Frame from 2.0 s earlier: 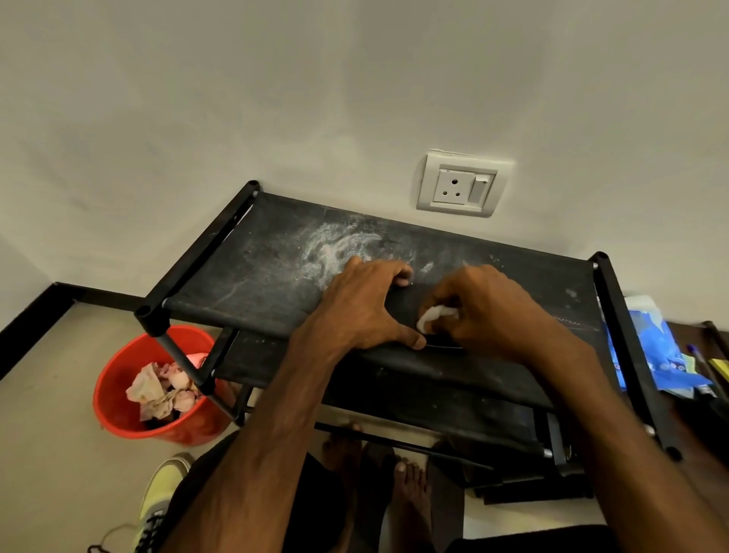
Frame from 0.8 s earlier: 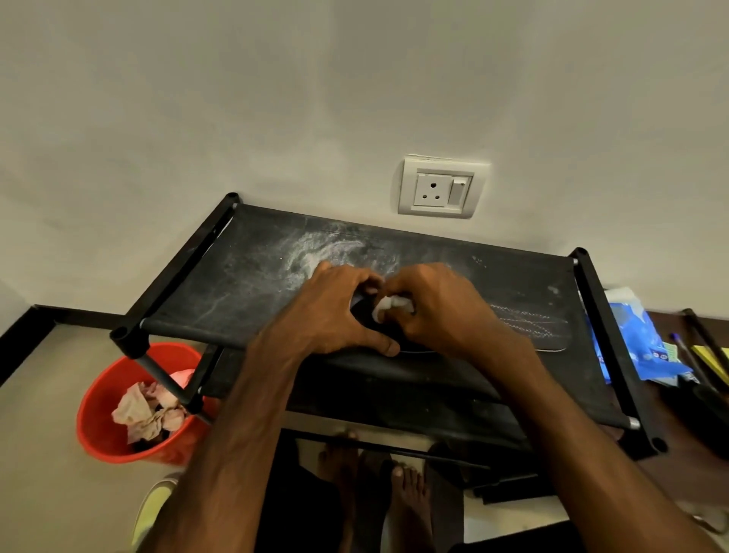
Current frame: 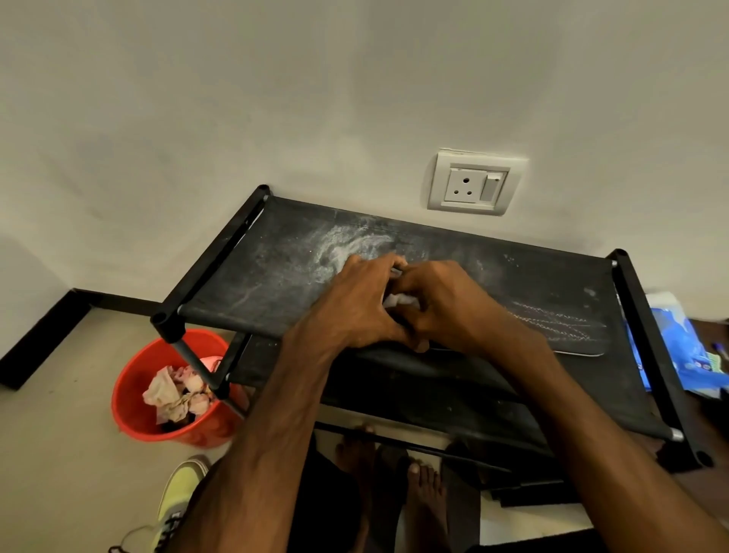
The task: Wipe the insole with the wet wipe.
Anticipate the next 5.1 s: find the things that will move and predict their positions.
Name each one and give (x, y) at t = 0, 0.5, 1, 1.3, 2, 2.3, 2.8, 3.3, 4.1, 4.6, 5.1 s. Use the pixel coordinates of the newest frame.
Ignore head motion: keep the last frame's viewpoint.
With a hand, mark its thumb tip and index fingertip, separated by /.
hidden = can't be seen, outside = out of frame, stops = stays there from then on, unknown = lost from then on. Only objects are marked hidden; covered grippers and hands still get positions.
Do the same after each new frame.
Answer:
crumpled white wet wipe: (401, 300) (408, 295) (449, 271) (449, 266) (429, 305) (435, 299) (461, 277) (458, 282) (454, 285) (450, 292) (450, 298)
left hand: (426, 348)/(410, 272) (431, 349)/(405, 264) (428, 341)/(403, 260) (427, 335)/(400, 248) (426, 340)/(398, 247) (425, 336)/(401, 248) (428, 339)/(411, 263) (448, 346)/(427, 273) (448, 348)/(423, 276) stops
right hand: (394, 306)/(386, 308) (403, 298)/(388, 296) (446, 274)/(429, 267) (444, 270)/(429, 259) (424, 312)/(408, 307) (427, 303)/(413, 297) (453, 280)/(443, 270) (452, 285)/(448, 269) (451, 286)/(443, 275) (448, 294)/(434, 286) (447, 301)/(434, 294)

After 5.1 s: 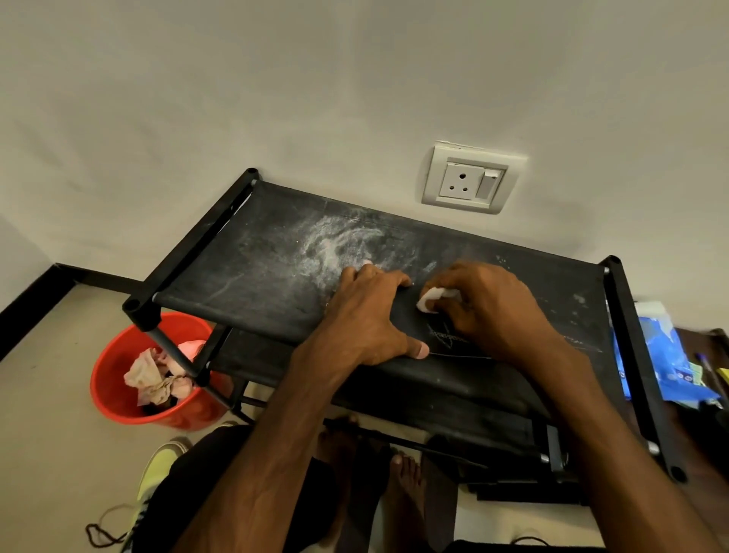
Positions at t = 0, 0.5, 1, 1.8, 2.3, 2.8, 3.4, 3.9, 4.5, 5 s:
crumpled white wet wipe: (437, 298) (437, 306) (437, 314) (439, 313) (439, 289) (418, 312) (488, 271) (456, 282) (445, 287) (447, 284)
left hand: (430, 349)/(410, 274) (430, 348)/(411, 275) (430, 350)/(411, 276) (428, 350)/(409, 277) (427, 349)/(411, 277) (432, 353)/(414, 287) (427, 353)/(412, 280) (435, 356)/(424, 281) stops
right hand: (433, 300)/(421, 293) (434, 309)/(420, 301) (435, 318)/(421, 309) (430, 319)/(421, 308) (431, 293)/(428, 279) (412, 315)/(404, 307) (479, 271)/(477, 261) (450, 284)/(446, 274) (440, 289)/(439, 277) (440, 288)/(443, 280)

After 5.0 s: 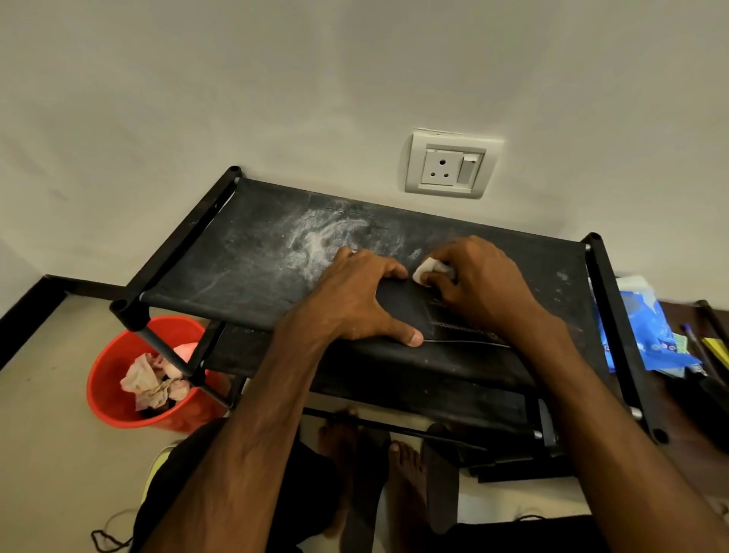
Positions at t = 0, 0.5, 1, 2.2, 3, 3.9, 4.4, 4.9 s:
crumpled white wet wipe: (432, 269) (432, 285) (430, 293) (442, 323) (478, 283) (457, 291) (447, 289) (431, 281)
left hand: (423, 338)/(407, 270) (423, 337)/(406, 267) (420, 336)/(405, 265) (421, 340)/(404, 268) (441, 336)/(430, 263) (415, 335)/(414, 281) (414, 315)/(415, 286) (413, 316)/(414, 282)
right hand: (426, 273)/(428, 265) (425, 288)/(419, 277) (424, 297)/(417, 283) (430, 331)/(425, 324) (464, 286)/(466, 276) (444, 296)/(446, 285) (434, 293)/(437, 285) (420, 284)/(420, 276)

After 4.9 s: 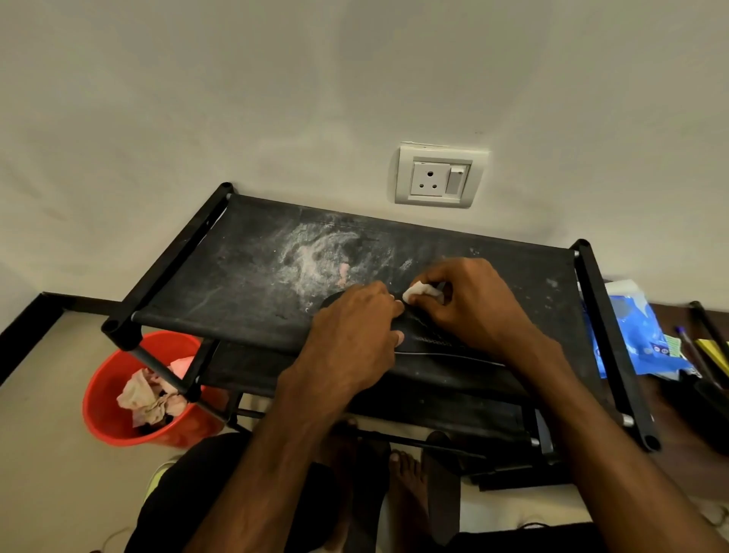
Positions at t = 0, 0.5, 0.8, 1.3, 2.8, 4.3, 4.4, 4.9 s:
crumpled white wet wipe: (423, 292) (424, 297) (430, 324) (423, 321) (429, 325) (440, 304) (444, 331) (443, 309)
left hand: (404, 327)/(405, 294) (406, 327)/(405, 299) (404, 329)/(403, 300) (404, 329)/(403, 300) (403, 326)/(402, 298) (418, 340)/(403, 291) stops
right hand: (411, 295)/(411, 287) (418, 302)/(412, 293) (421, 332)/(414, 325) (416, 326)/(407, 323) (421, 328)/(414, 323) (432, 311)/(424, 304) (436, 341)/(426, 334) (433, 317)/(426, 310)

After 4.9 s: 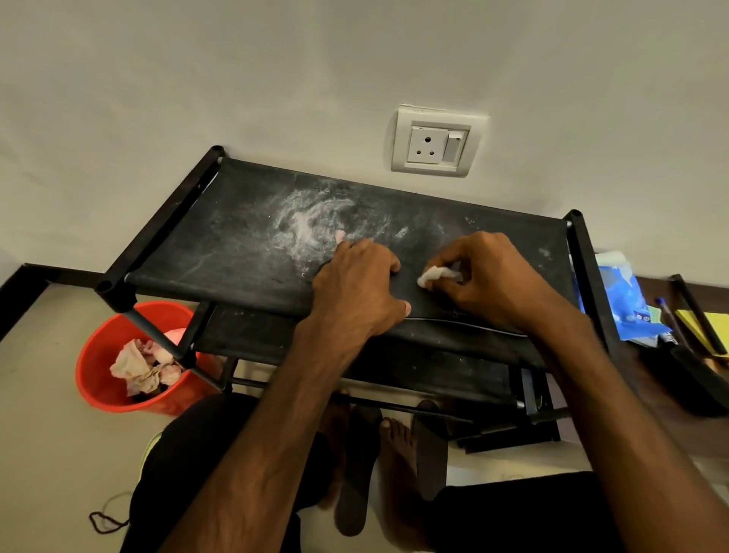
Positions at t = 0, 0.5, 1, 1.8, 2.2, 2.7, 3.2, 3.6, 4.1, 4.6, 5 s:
black insole: (437, 292) (437, 291) (437, 293) (430, 285) (420, 285) (391, 289) stops
crumpled white wet wipe: (439, 275) (423, 258) (433, 283) (475, 245) (466, 251) (440, 268) (429, 287) (429, 271) (437, 268) (423, 295) (423, 299)
left hand: (414, 303)/(400, 257) (411, 302)/(398, 255) (412, 304)/(395, 255) (448, 313)/(436, 235) (438, 313)/(436, 255) (404, 298)/(410, 266) (405, 297)/(407, 269) (407, 295)/(412, 269) stops
right hand: (429, 283)/(421, 276) (414, 264)/(412, 253) (421, 290)/(416, 287) (461, 246)/(464, 239) (453, 255)/(454, 245) (430, 272)/(430, 261) (419, 295)/(414, 288) (420, 279)/(415, 274) (427, 276)/(424, 265) (415, 304)/(408, 299) (412, 307)/(407, 303)

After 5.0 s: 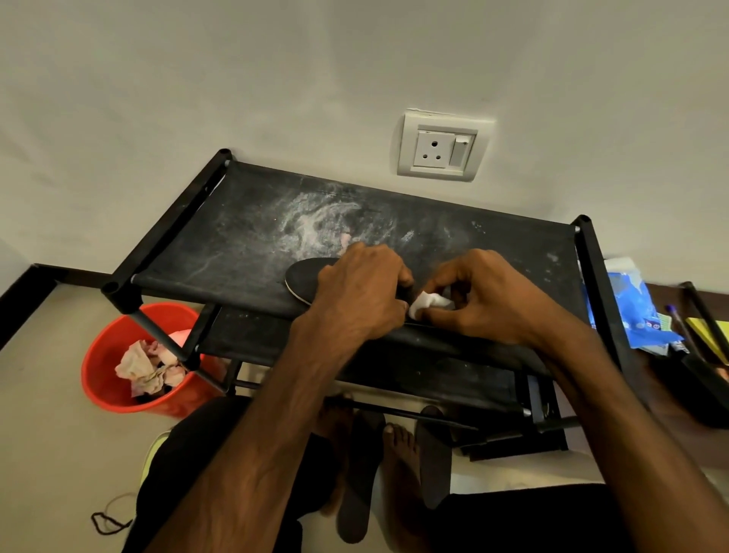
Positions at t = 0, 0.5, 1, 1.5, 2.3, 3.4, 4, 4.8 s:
crumpled white wet wipe: (429, 303) (462, 259) (458, 269) (457, 270) (444, 271) (444, 275) (432, 297) (445, 290)
left hand: (411, 302)/(420, 278) (412, 298)/(418, 270) (403, 300)/(406, 267) (429, 319)/(425, 262) (407, 295)/(422, 270) stops
right hand: (419, 311)/(414, 307) (448, 262)/(450, 253) (449, 272)/(448, 258) (449, 274)/(446, 261) (432, 274)/(433, 266) (433, 281)/(432, 275) (419, 303)/(418, 299) (432, 298)/(431, 290)

